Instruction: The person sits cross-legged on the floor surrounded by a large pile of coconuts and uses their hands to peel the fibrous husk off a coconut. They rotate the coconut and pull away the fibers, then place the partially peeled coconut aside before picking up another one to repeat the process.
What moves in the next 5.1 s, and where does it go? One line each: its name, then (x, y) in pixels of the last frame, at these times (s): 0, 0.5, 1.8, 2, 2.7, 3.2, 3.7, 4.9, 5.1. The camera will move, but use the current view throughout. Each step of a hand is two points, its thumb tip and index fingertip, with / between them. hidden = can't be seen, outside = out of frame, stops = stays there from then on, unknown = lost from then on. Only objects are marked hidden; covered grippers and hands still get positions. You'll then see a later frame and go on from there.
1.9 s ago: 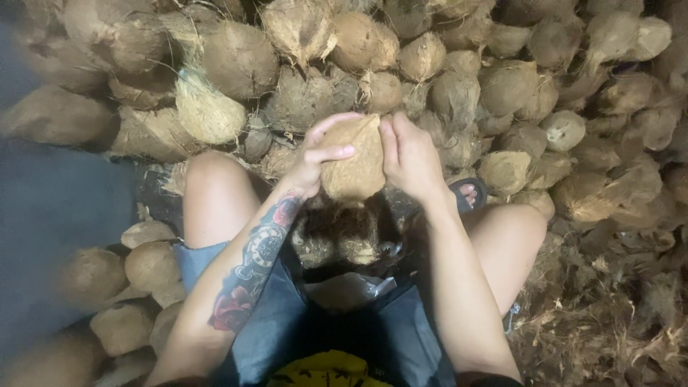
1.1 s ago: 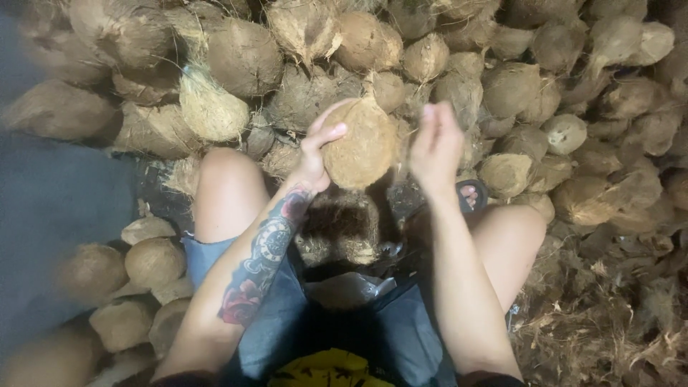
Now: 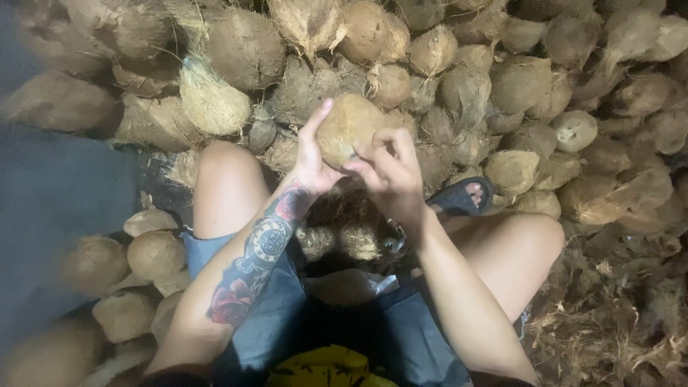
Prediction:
smooth tan peeled coconut: (350, 131) (348, 133) (177, 178) (212, 192) (265, 186) (270, 197) (258, 217) hidden hidden
left hand: (329, 106)/(356, 113) (327, 105)/(343, 107) (119, 146)/(150, 135) (150, 153)/(172, 147) (190, 184)/(203, 207) (183, 189)/(201, 201) (170, 203)/(185, 203) (184, 99)/(189, 93) (271, 122)/(274, 120)
right hand: (348, 165)/(359, 150) (390, 117)/(391, 108) (171, 208)/(201, 152) (204, 227)/(216, 160) (248, 212)/(274, 158) (265, 208)/(274, 188) (253, 221)/(273, 215) (298, 64)/(301, 61) (401, 86)/(401, 86)

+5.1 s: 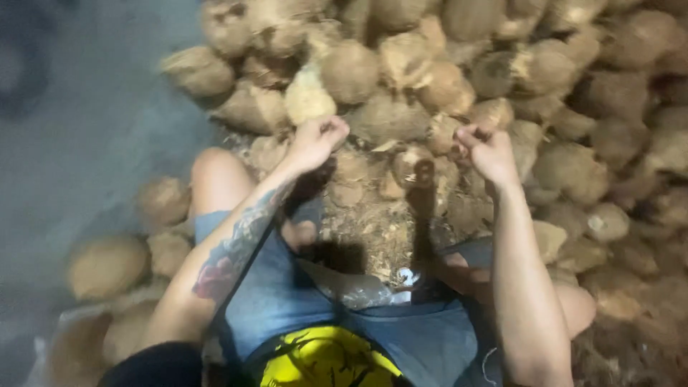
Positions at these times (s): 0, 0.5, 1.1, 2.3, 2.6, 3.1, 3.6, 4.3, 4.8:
pale coconut with dark eyes: outside outside outside (483, 145) (485, 148) (488, 135) (479, 135) (475, 139) (478, 147)
left hand: (344, 130)/(347, 130) (341, 63)/(339, 59) (330, 37)/(335, 34) (451, 187)/(481, 112) (463, 193)/(485, 112) (477, 182)/(475, 104) (462, 179)/(466, 106) (482, 175)/(471, 105) (484, 174)/(470, 122)
right hand: (457, 132)/(456, 133) (427, 92)/(461, 72) outside (494, 158)/(507, 118) (498, 153)/(505, 142) (510, 135)/(505, 148) (509, 138)/(499, 152) (508, 137)/(505, 157) (520, 122)/(513, 126)

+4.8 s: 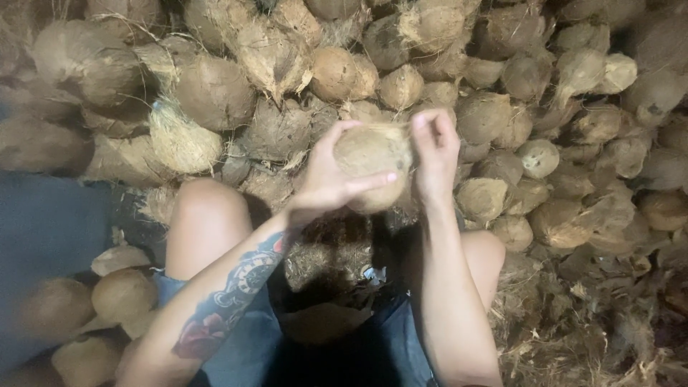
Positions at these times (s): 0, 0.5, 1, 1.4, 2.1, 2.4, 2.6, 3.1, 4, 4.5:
pale coconut with dark eyes: (372, 164) (352, 165) (360, 170) (354, 164) (388, 177) (367, 152) (367, 154) (365, 169) (373, 172) (374, 174)
left hand: (393, 185)/(365, 124) (371, 193)/(353, 121) (376, 199)/(359, 129) (376, 188)/(355, 121) (401, 176)/(379, 139) (390, 160)/(350, 110) (392, 176)/(353, 112) (381, 188)/(365, 124) (391, 191)/(367, 126) (398, 211)/(384, 138)
right hand: (415, 115)/(411, 118) (371, 145)/(369, 138) (410, 136)/(412, 150) (386, 149)/(391, 138) (475, 126)/(464, 125) (467, 123)/(472, 115) (402, 125)/(411, 115) (402, 139)/(407, 163) (424, 135)/(408, 143) (430, 130)/(409, 142)

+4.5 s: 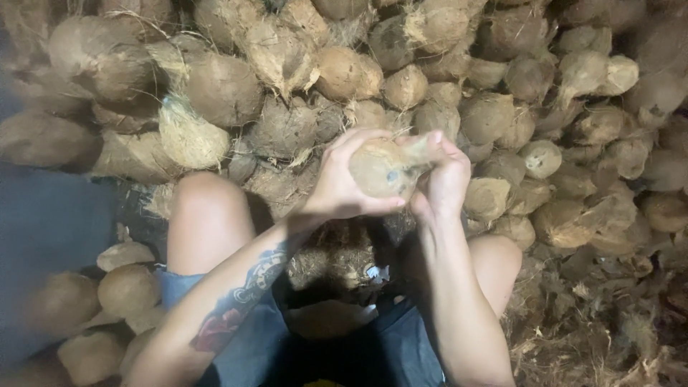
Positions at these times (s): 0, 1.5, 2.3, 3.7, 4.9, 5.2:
pale coconut with dark eyes: (381, 170) (369, 162) (362, 150) (335, 127) (353, 147) (348, 140)
left hand: (405, 206)/(392, 134) (376, 186)/(371, 113) (384, 163)/(356, 104) (334, 103)/(288, 102) (325, 105)/(340, 118) (307, 114)/(327, 120)
right hand: (436, 128)/(416, 139) (424, 131)/(417, 118) (389, 142)/(394, 133) (363, 163)/(379, 156) (356, 181)/(360, 150) (356, 166)/(356, 166)

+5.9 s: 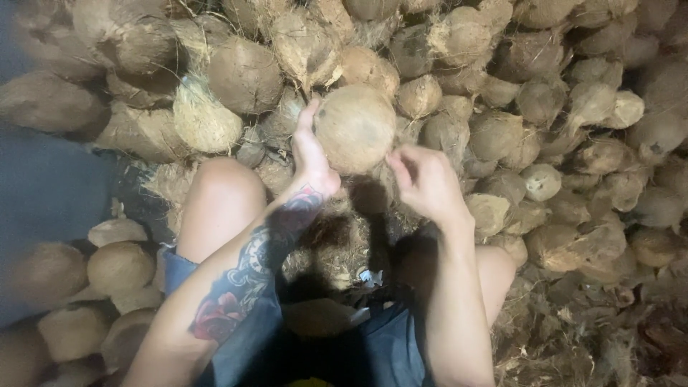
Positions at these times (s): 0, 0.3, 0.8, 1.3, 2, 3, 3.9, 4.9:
pale coconut with dark eyes: (355, 129) (376, 157) (356, 132) (371, 142) (373, 173) (388, 179) (383, 185) (380, 190)
pointed tuft of coconut husk: hidden hidden hidden hidden hidden (457, 116) (555, 119) (424, 143)
left hand: (315, 99)/(327, 101) (345, 122)/(357, 128) (326, 96)/(346, 96) (339, 105)/(366, 113) (387, 213)/(385, 146) (391, 219)/(403, 140) (373, 197)/(403, 135) (355, 205)/(410, 141)
right hand: (390, 161)/(390, 171) (412, 200)/(401, 205) (424, 135)/(418, 140) (371, 176)/(412, 114) (366, 191)/(380, 133) (434, 132)/(431, 143) (528, 144)/(538, 134) (450, 171)/(430, 150)

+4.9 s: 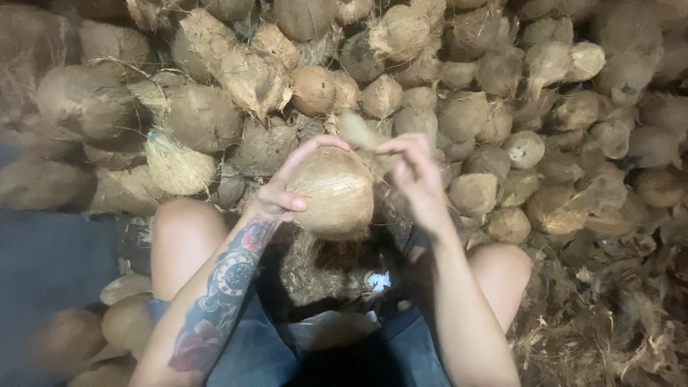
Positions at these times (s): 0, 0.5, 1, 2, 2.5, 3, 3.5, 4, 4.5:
pale coconut with dark eyes: (331, 192) (350, 207) (340, 198) (329, 175) (330, 177) (329, 177) (327, 168) (321, 154) (324, 157)
pointed tuft of coconut husk: (368, 140) (406, 118) (399, 123) (386, 132) (355, 135) (351, 133) (350, 129) (362, 110) (389, 113)
left hand: (308, 212)/(351, 141) (336, 211)/(363, 156) (324, 219)/(353, 138) (312, 176)/(335, 121) (331, 179)/(338, 131) (326, 183)/(336, 126) (315, 167)/(324, 119) (299, 134)/(305, 127) (316, 136)/(299, 124)
right hand: (395, 160)/(378, 144) (426, 140)/(421, 153) (377, 174)/(381, 191) (402, 143)/(400, 149) (368, 157)/(369, 166) (365, 155)/(364, 158) (362, 153)/(361, 148) (336, 170)/(344, 140) (385, 142)/(387, 147)

